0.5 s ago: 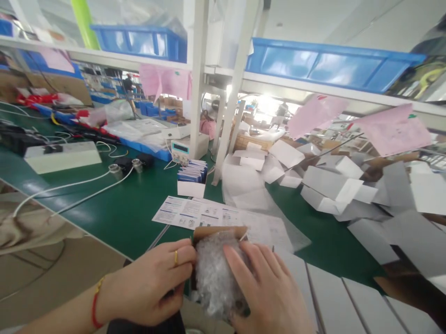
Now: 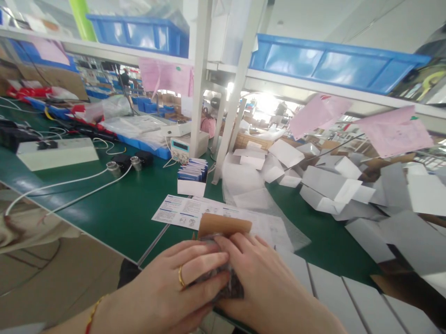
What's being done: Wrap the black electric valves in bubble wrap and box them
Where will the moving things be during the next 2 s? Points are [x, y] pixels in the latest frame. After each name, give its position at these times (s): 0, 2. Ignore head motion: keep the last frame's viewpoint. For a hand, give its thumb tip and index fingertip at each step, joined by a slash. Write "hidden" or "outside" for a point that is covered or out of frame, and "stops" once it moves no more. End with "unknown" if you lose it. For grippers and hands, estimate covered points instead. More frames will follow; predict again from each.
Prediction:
white cardboard box: [223, 243] [209, 280]
left hand: [206, 289]/[229, 279] [202, 313]/[223, 275]

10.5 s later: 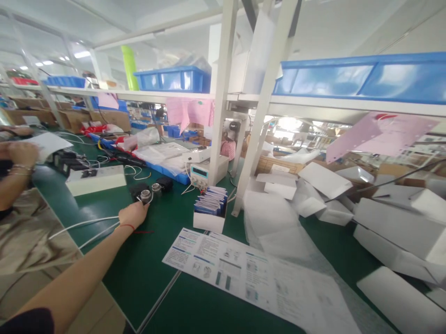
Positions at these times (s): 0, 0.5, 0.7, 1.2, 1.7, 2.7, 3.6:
black electric valve with white cable: [141, 193] [122, 243] [111, 270] [193, 330] outside outside outside
black electric valve with white cable: [162, 185] [142, 219] [137, 236] [141, 243] stops
left hand: [151, 207]/[144, 207] [139, 247]/[125, 276] [129, 278]/[114, 317] outside outside outside outside

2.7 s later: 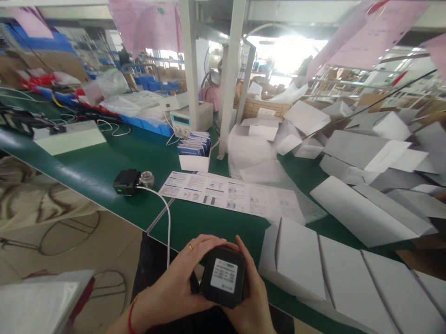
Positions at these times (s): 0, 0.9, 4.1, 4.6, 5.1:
black electric valve with white cable: [224, 276] [237, 280] [225, 257] [227, 244] [226, 235]
bubble wrap bag: hidden hidden [294, 194] [278, 192] [223, 199]
left hand: [215, 294]/[226, 244] [217, 281]/[219, 241] [240, 199]/[238, 213] [278, 210]/[273, 206] [200, 214]/[200, 217]
right hand: [211, 284]/[234, 240] [249, 278]/[227, 260] [240, 275]/[240, 257] [241, 267]/[242, 252] [239, 252]/[241, 241]

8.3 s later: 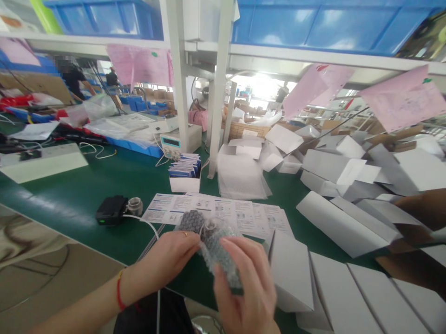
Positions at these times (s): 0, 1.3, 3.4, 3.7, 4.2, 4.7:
black electric valve with white cable: [216, 243] [197, 243] [278, 229] [212, 227] [214, 235] [214, 234]
bubble wrap bag: [213, 241] [199, 234] [282, 225] [212, 225] [214, 235] [214, 234]
white cardboard box: hidden hidden [209, 228] [203, 232] [209, 232] [218, 225]
right hand: [221, 258]/[217, 242] [219, 232]/[220, 213] [235, 231]/[250, 204] [228, 235]/[214, 211] [217, 249]/[211, 223] [212, 259]/[220, 257]

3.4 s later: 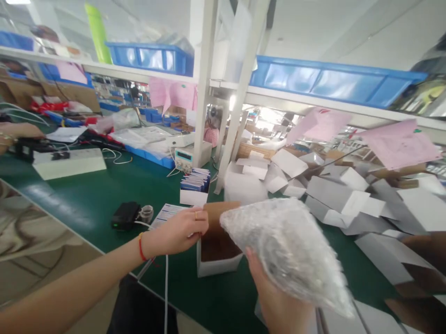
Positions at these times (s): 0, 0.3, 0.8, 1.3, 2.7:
black electric valve with white cable: [286, 252] [223, 242] [224, 251] [221, 251] hidden
bubble wrap bag: [289, 249] [223, 240] [224, 251] [221, 251] hidden
white cardboard box: [219, 243] [213, 246] [220, 247] [226, 241] [218, 259]
left hand: [198, 228]/[199, 239] [199, 232]/[198, 244] [211, 262]/[220, 256] unknown
right hand: [244, 250]/[259, 224] [237, 253]/[227, 228] [225, 266]/[221, 238] [219, 276]/[227, 275] [226, 286]/[211, 244]

